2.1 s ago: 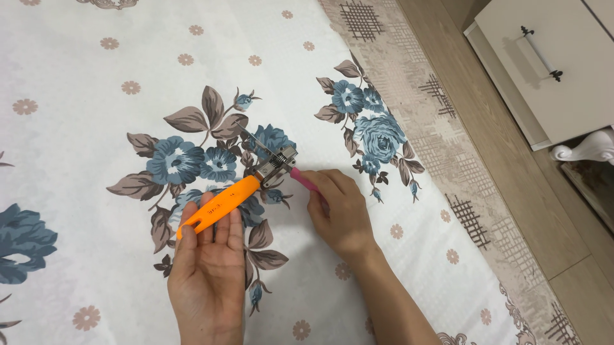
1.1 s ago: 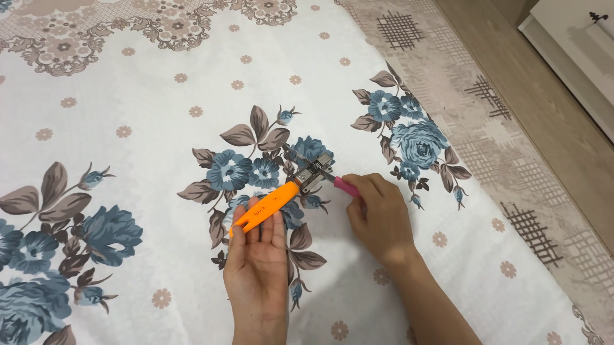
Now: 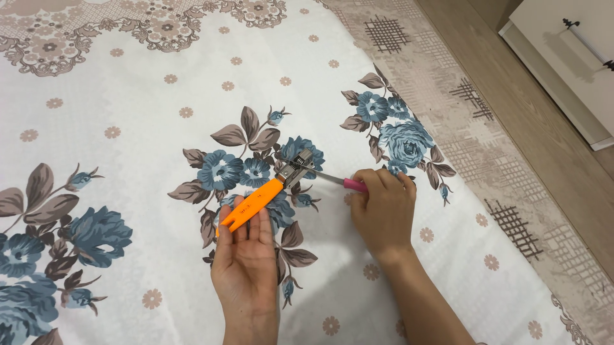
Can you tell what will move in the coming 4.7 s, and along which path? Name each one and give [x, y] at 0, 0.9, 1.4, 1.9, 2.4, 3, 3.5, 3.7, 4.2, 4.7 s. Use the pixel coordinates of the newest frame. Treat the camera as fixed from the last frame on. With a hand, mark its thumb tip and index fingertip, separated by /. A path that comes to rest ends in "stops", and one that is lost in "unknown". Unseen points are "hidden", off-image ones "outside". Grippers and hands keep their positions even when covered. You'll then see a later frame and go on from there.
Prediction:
pink-handled knife: [343, 182] [323, 169] [314, 170] [314, 170] [317, 170] [327, 176] [338, 171] [330, 169] [315, 164] [314, 167]
left hand: [218, 227]/[228, 206] [224, 227]/[234, 205] [230, 227]/[240, 205] [243, 224]/[246, 204] stops
right hand: [358, 191]/[356, 182] [342, 188]/[333, 172] [341, 199]/[322, 182] [341, 199]/[322, 182] [343, 199]/[327, 183] [336, 191]/[336, 187] [347, 186]/[349, 186] [347, 192]/[343, 184] [342, 198]/[321, 175] [341, 203]/[320, 177]

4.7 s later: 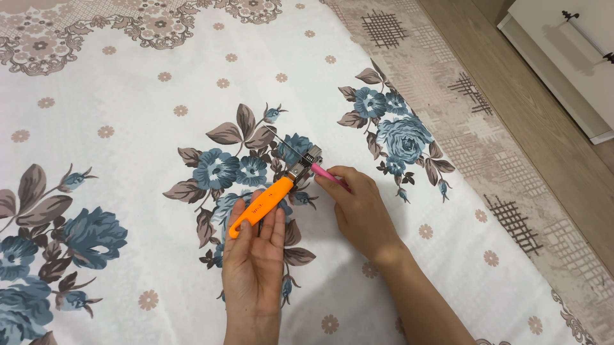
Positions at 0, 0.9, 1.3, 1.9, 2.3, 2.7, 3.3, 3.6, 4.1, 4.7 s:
pink-handled knife: [313, 166] [320, 170] [326, 174] [333, 179] [332, 188] [337, 194] [345, 203] [355, 208] [318, 164] [304, 168]
right hand: [340, 201]/[318, 175] [345, 196]/[330, 184] [347, 195]/[336, 187] [350, 197]/[342, 192] [352, 211]/[340, 200] [364, 219]/[347, 204] [372, 231]/[356, 215] [383, 231]/[365, 215] [346, 199]/[326, 176] [328, 201]/[310, 182]

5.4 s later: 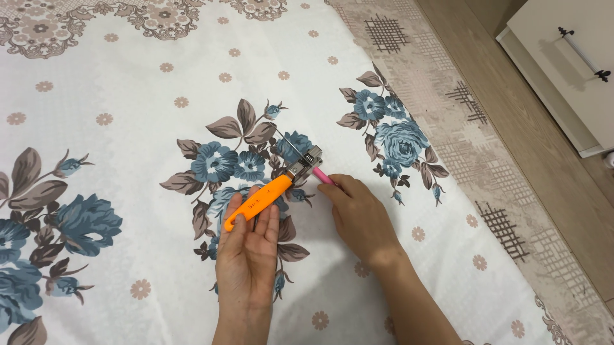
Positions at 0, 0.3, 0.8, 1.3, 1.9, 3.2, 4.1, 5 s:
orange-handled knife sharpener: [274, 188] [274, 188] [274, 188] [269, 185] [255, 184] stops
pink-handled knife: [314, 170] [317, 172] [322, 180] [333, 196] [337, 212] [301, 178] [308, 191] [325, 217]
left hand: [236, 215]/[242, 197] [235, 216]/[241, 196] [234, 215]/[241, 196] [227, 214]/[231, 195] [203, 218]/[191, 195] [182, 222]/[209, 184] [174, 229]/[209, 185] [174, 230]/[212, 186]
right hand: [337, 203]/[322, 185] [340, 203]/[327, 190] [349, 211]/[334, 197] [340, 230]/[342, 219] [339, 241]/[349, 235] [319, 223]/[303, 195] [329, 238]/[314, 208] [324, 246]/[333, 239]

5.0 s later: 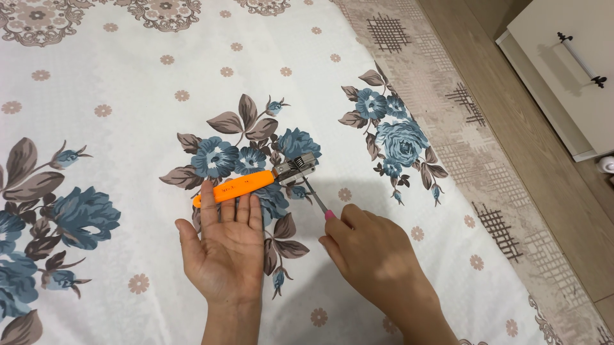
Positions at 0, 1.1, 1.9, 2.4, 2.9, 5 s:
orange-handled knife sharpener: [256, 180] [261, 176] [266, 189] [265, 192] [269, 195] [368, 185]
pink-handled knife: [326, 212] [310, 172] [311, 184] [301, 177] [296, 178] hidden
left hand: [173, 220]/[211, 178] [255, 192]/[236, 166] [234, 198]/[197, 178] [243, 211]/[242, 197] [263, 222]/[257, 227] [363, 207]/[364, 200]
right hand: [325, 241]/[333, 233] [322, 202]/[314, 185] [324, 208]/[315, 183] [312, 202]/[307, 173] [307, 198]/[305, 177] unknown

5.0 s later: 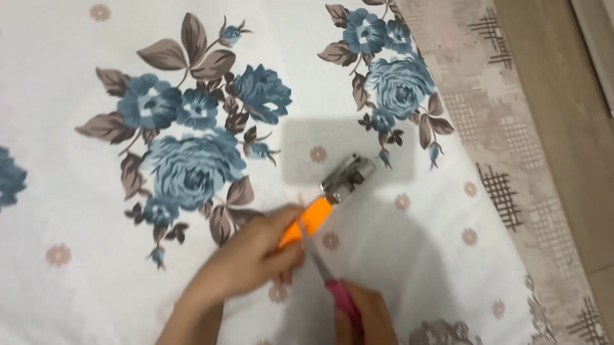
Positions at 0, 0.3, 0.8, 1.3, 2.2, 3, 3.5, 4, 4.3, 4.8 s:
orange-handled knife sharpener: [317, 213] [301, 287] outside outside outside outside outside outside outside outside
left hand: [304, 246]/[311, 232] [295, 327]/[295, 308] outside outside outside outside outside outside outside outside

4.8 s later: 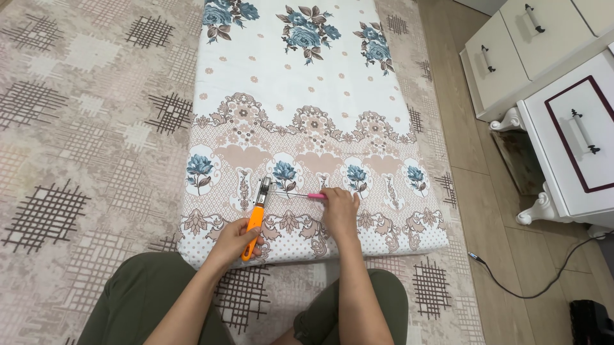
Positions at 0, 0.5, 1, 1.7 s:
pink-handled knife: [308, 196] [300, 186] [276, 192] [278, 197]
right hand: [327, 199]/[322, 193] [315, 195]/[313, 187] [295, 201]/[291, 192] [291, 207]/[293, 191]

